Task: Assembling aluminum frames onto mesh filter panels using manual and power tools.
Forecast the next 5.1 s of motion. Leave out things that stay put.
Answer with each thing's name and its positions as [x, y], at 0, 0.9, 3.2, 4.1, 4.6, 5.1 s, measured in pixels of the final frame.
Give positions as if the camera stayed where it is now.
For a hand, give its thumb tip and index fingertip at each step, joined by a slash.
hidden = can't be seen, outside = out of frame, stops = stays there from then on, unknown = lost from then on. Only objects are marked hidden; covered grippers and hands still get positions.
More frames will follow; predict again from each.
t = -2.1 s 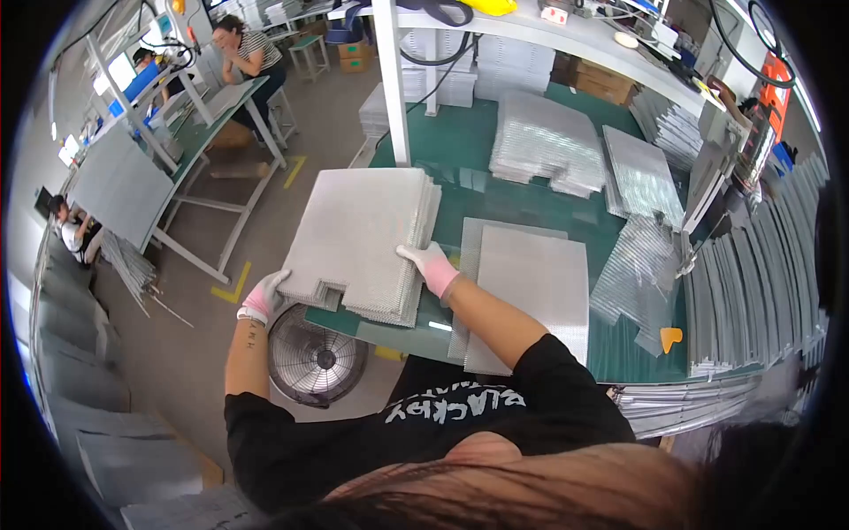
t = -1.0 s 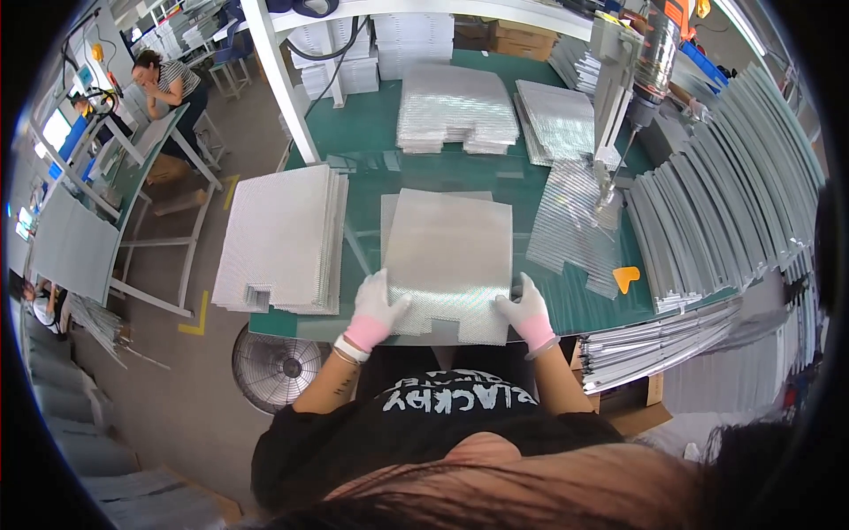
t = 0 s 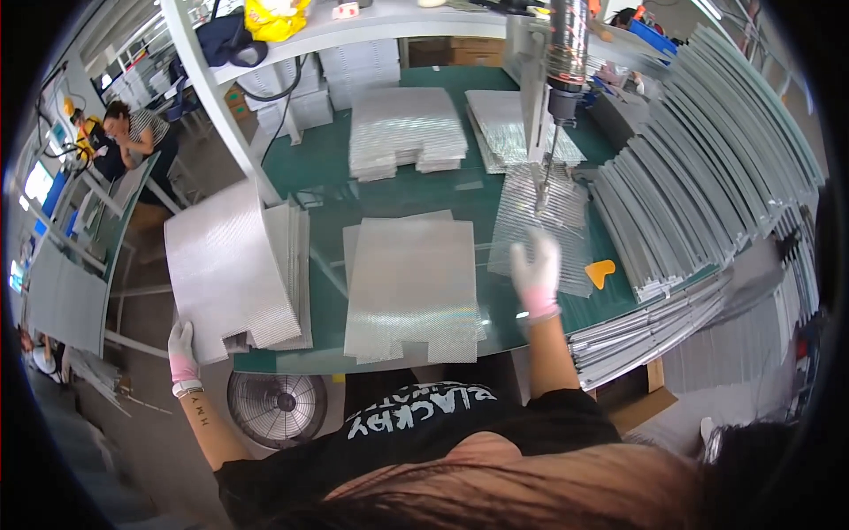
coarse see-through mesh sheet: [541, 225] [551, 230] [435, 263] [423, 273] [397, 282] [397, 282]
gray notched mesh sheet: [413, 288] [418, 285] [429, 272] [423, 275] [400, 284] [400, 284]
left hand: [187, 321]/[190, 313] [375, 312]/[340, 284] [392, 321]/[370, 291] [380, 322]/[358, 293] [278, 315]/[258, 301] [282, 313]/[266, 301]
right hand: [517, 247]/[528, 231] [612, 254]/[633, 240] [495, 306]/[497, 280] [482, 314]/[485, 290] [361, 284]/[349, 268] [312, 257]/[290, 242]

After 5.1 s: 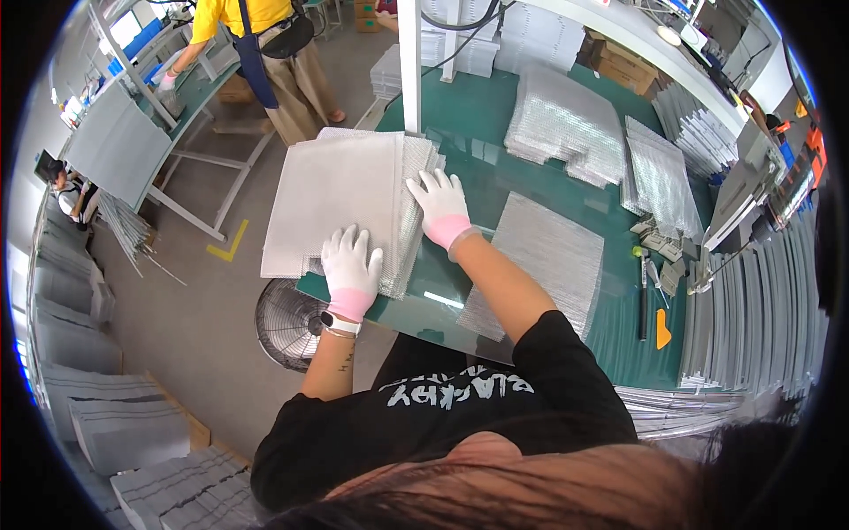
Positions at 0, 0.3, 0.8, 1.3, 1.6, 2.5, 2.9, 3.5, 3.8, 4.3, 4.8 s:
fine silver notched mesh sheet: [334, 205] [338, 205] [339, 204] [329, 198] [335, 194] [434, 131] [432, 145] [403, 153] [432, 238] [434, 229] [429, 248]
left hand: [379, 252]/[363, 232] [384, 261]/[361, 231] [280, 235]/[268, 229] [266, 221]/[260, 209] [265, 214]/[263, 201] [251, 222]/[252, 209] [257, 231]/[253, 212] [292, 247]/[285, 212] [362, 303]/[359, 273] [370, 305]/[368, 282] [380, 302]/[381, 279]
right hand: [429, 205]/[412, 180] [433, 214]/[417, 188] [401, 255]/[395, 221] [402, 248]/[395, 210] [386, 223]/[405, 182] [541, 196]/[545, 160] [541, 200]/[547, 163] [530, 213]/[534, 172] [526, 256]/[525, 225] [523, 273]/[524, 239] [513, 280]/[523, 252]

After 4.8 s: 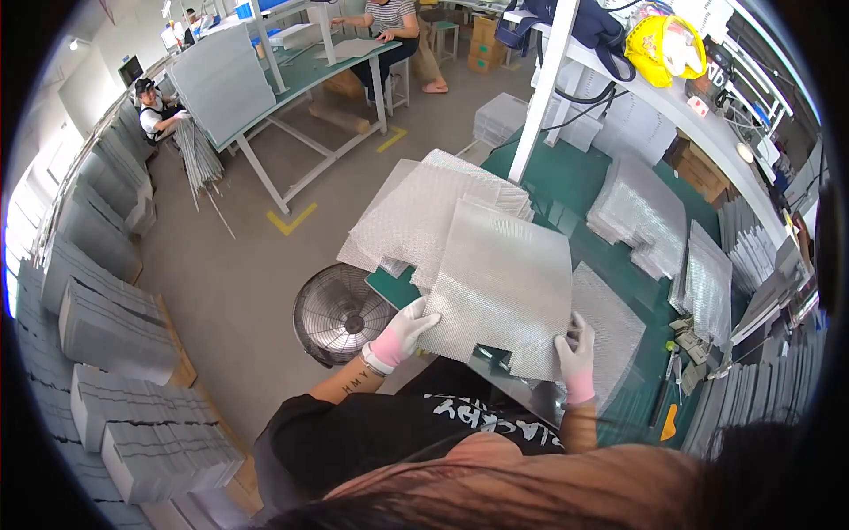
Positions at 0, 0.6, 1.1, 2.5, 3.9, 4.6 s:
fine silver notched mesh sheet: [501, 285] [564, 295] [567, 300] [565, 304] [621, 305] [468, 257]
left hand: [441, 317]/[447, 298] [388, 284]/[398, 292] [334, 266]/[352, 265] [354, 255]/[357, 238] [406, 284]/[403, 265] [394, 302]/[411, 290]
right hand: [560, 337]/[575, 315] [605, 358]/[610, 334] [612, 361]/[618, 337] [610, 364]/[615, 342] [638, 369]/[639, 344] [512, 295]/[523, 280]

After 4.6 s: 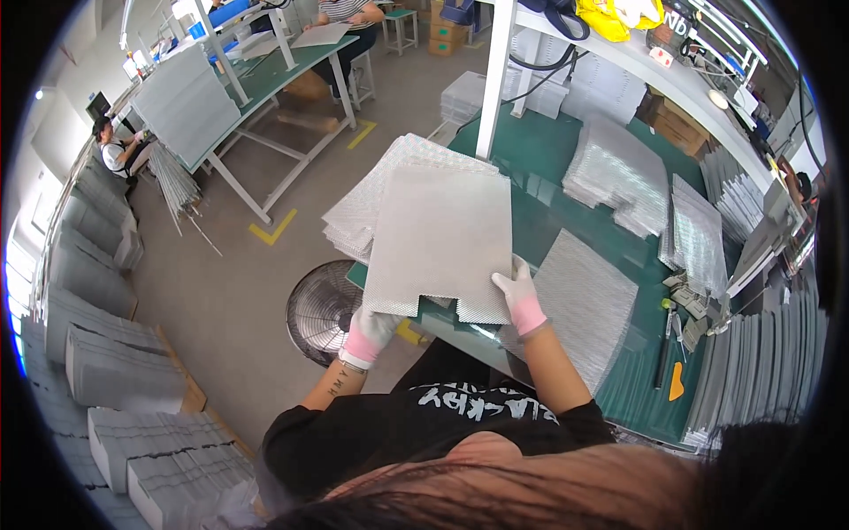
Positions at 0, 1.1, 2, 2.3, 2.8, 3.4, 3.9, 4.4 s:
fine silver notched mesh sheet: [444, 241] [559, 281] [570, 283] [572, 286] [602, 290] [602, 298] [594, 293] [592, 295]
left hand: [377, 296]/[392, 282] [325, 188]/[331, 178] [346, 217]/[330, 204] [334, 203]/[323, 192] [335, 203]/[330, 196] [334, 205]/[330, 210] [329, 191]/[339, 187] [338, 212]/[328, 210]
right hand: [494, 273]/[504, 257] [608, 340]/[621, 307] [616, 343]/[632, 311] [615, 346]/[632, 312] [642, 352]/[658, 326] [643, 357]/[661, 334] [639, 353]/[655, 330] [635, 355]/[653, 331]

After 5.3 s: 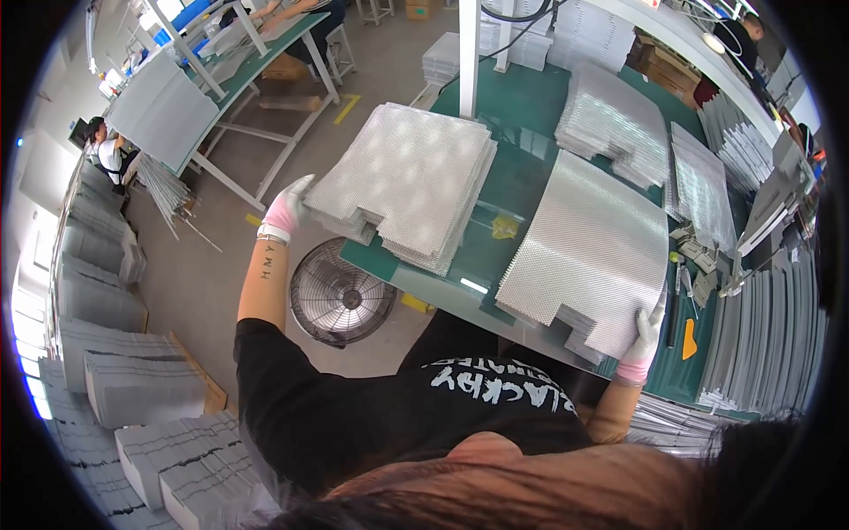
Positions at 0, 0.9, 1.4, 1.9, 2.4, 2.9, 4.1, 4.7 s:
stack of notched mesh sheets: [409, 187] [409, 187] [409, 187] [409, 187] [409, 187] [409, 183] [409, 181] [355, 225]
fine silver notched mesh sheet: [590, 254] [624, 260] [689, 307] [662, 337] [663, 326] stops
coarse see-through mesh sheet: hidden [540, 252] [540, 252] [578, 273] stops
gray notched mesh sheet: hidden [539, 254] [539, 254] [577, 275] stops
bundle of notched mesh sheets: hidden hidden hidden hidden hidden [407, 176] [405, 175] [415, 151]
left hand: [321, 206]/[317, 179] [333, 206]/[307, 175] [463, 288]/[474, 265] [519, 301]/[529, 271] [484, 278]/[494, 248] [348, 185]/[339, 183] [334, 177]/[336, 179] [360, 136]/[363, 122]
right hand: [640, 311]/[659, 283] [662, 328]/[684, 305] [704, 370]/[719, 356] [674, 390]/[692, 373] [679, 361]/[697, 349] [415, 245]/[449, 214] [432, 232]/[455, 212] [445, 231]/[466, 210]

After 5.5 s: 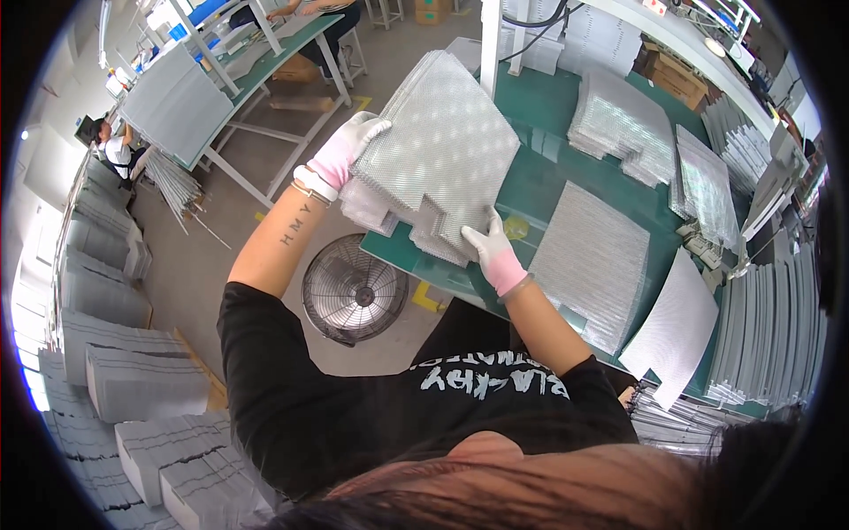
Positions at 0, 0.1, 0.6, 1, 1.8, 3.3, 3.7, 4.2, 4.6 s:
stack of notched mesh sheets: [378, 212] [378, 212] [378, 212] [378, 212] [378, 212] [378, 212] [378, 212] [378, 212] [439, 179]
bundle of notched mesh sheets: [438, 148] [439, 148] [442, 147] [448, 146] [501, 150] [540, 184] [550, 188] stops
left hand: [388, 122]/[382, 120] [378, 118]/[387, 116] [380, 123]/[386, 119] [388, 120]/[401, 118] [481, 147]/[486, 130] [428, 229]/[410, 205] [419, 229]/[408, 209] [427, 219]/[426, 193] [377, 193]/[361, 183]
right hand: [465, 227]/[488, 206] [465, 227]/[488, 205] [467, 228]/[487, 205] [471, 229]/[486, 204] [486, 181]/[505, 151] [566, 222]/[571, 169] [596, 218]/[592, 182] [595, 215]/[589, 178] [598, 208]/[598, 178]

